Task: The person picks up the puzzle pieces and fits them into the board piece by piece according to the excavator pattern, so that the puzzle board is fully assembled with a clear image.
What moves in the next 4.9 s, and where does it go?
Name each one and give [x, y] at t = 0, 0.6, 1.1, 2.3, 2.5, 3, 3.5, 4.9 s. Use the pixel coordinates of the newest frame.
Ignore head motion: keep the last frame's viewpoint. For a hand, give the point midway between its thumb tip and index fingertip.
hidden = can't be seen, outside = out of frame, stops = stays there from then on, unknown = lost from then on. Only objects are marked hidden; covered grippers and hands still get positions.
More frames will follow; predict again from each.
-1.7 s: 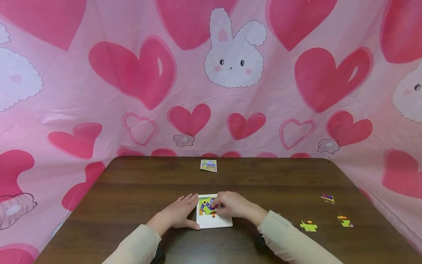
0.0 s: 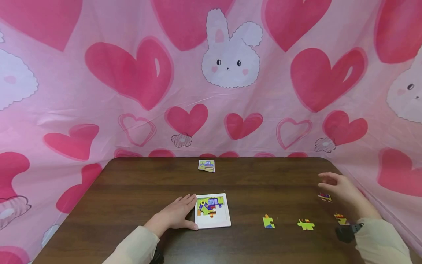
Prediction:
purple and green puzzle piece: [325, 197] [325, 197] [325, 197] [275, 178] [263, 179] [236, 195] [222, 206] [221, 208]
right hand: [320, 182] [331, 199] [332, 201] [281, 181] [268, 183] [241, 199] [227, 210] [221, 216]

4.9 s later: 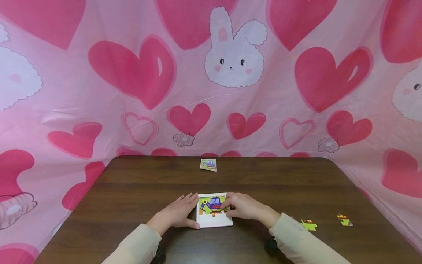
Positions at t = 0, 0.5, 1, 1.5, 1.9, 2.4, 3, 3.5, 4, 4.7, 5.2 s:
green puzzle piece with blue corner: [270, 223] [270, 223] [270, 223] [270, 223] [271, 223] [271, 223] [247, 211] [218, 216] [206, 220] stops
right hand: [223, 215] [223, 215] [228, 212] [261, 216] [276, 228] [276, 228] [253, 217] [222, 219] [212, 222] [205, 227] [206, 226]

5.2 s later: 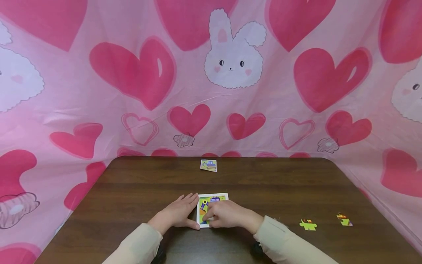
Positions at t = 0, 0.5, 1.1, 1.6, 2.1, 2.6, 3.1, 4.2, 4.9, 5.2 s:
lime green puzzle piece with two side tabs: [309, 225] [309, 225] [309, 225] [309, 225] [308, 225] [294, 213] [254, 202] [213, 218] stops
right hand: [206, 226] [225, 211] [272, 203] [304, 221] [314, 230] [300, 219] [260, 206] [218, 223] [216, 228] [216, 228]

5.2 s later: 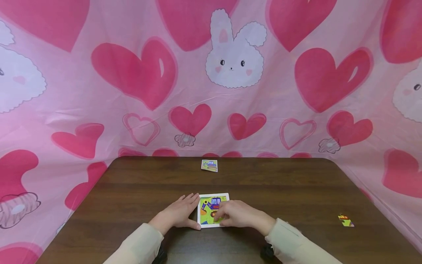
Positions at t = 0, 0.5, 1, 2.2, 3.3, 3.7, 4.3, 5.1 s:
green corner puzzle piece with orange track detail: [346, 221] [346, 221] [346, 221] hidden hidden [342, 210] [297, 189] [235, 207]
right hand: [217, 227] [233, 207] [268, 190] unknown

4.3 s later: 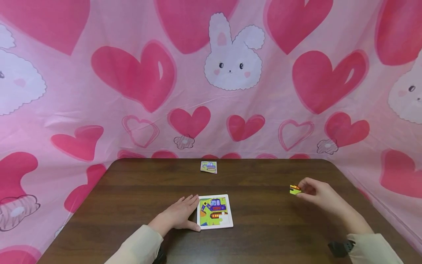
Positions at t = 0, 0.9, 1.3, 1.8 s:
green corner puzzle piece with orange track detail: [295, 190] [234, 209] [226, 218] [225, 219]
right hand: [300, 195] [239, 214] [226, 224] [224, 225]

